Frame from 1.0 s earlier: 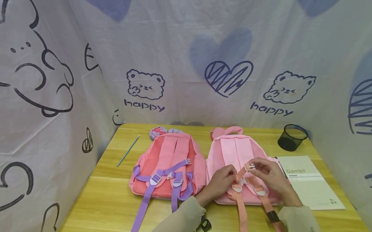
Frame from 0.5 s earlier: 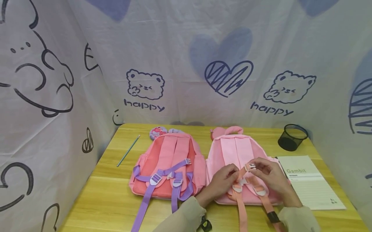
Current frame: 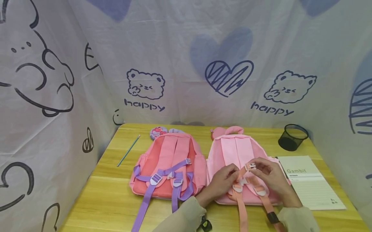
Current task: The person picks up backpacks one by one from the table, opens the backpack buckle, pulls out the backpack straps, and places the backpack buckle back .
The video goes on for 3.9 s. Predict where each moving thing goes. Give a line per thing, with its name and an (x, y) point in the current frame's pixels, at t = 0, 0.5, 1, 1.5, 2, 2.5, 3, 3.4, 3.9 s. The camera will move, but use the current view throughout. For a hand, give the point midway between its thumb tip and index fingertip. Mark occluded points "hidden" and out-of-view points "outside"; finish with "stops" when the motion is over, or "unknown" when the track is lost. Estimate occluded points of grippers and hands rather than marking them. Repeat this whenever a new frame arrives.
peach backpack chest strap with buckle: (246, 168) (244, 168) (241, 168) (239, 167) (239, 167) (239, 167) (241, 168) stops
left hand: (235, 172) (237, 165) (235, 165) (233, 164) (234, 165) (233, 165) stops
right hand: (246, 163) (240, 165) (238, 164) (237, 166) (237, 165) (237, 164) (237, 164) (238, 167) (239, 166)

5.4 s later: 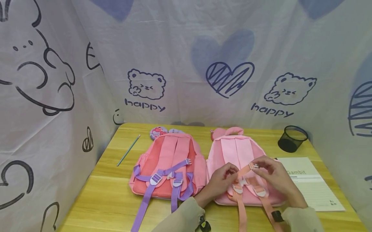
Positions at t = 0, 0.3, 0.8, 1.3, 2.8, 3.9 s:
left hand: (235, 170) (236, 171) (237, 172) (236, 173) (236, 174) (223, 157)
right hand: (248, 163) (251, 160) (255, 158) (256, 160) (255, 166) (258, 163)

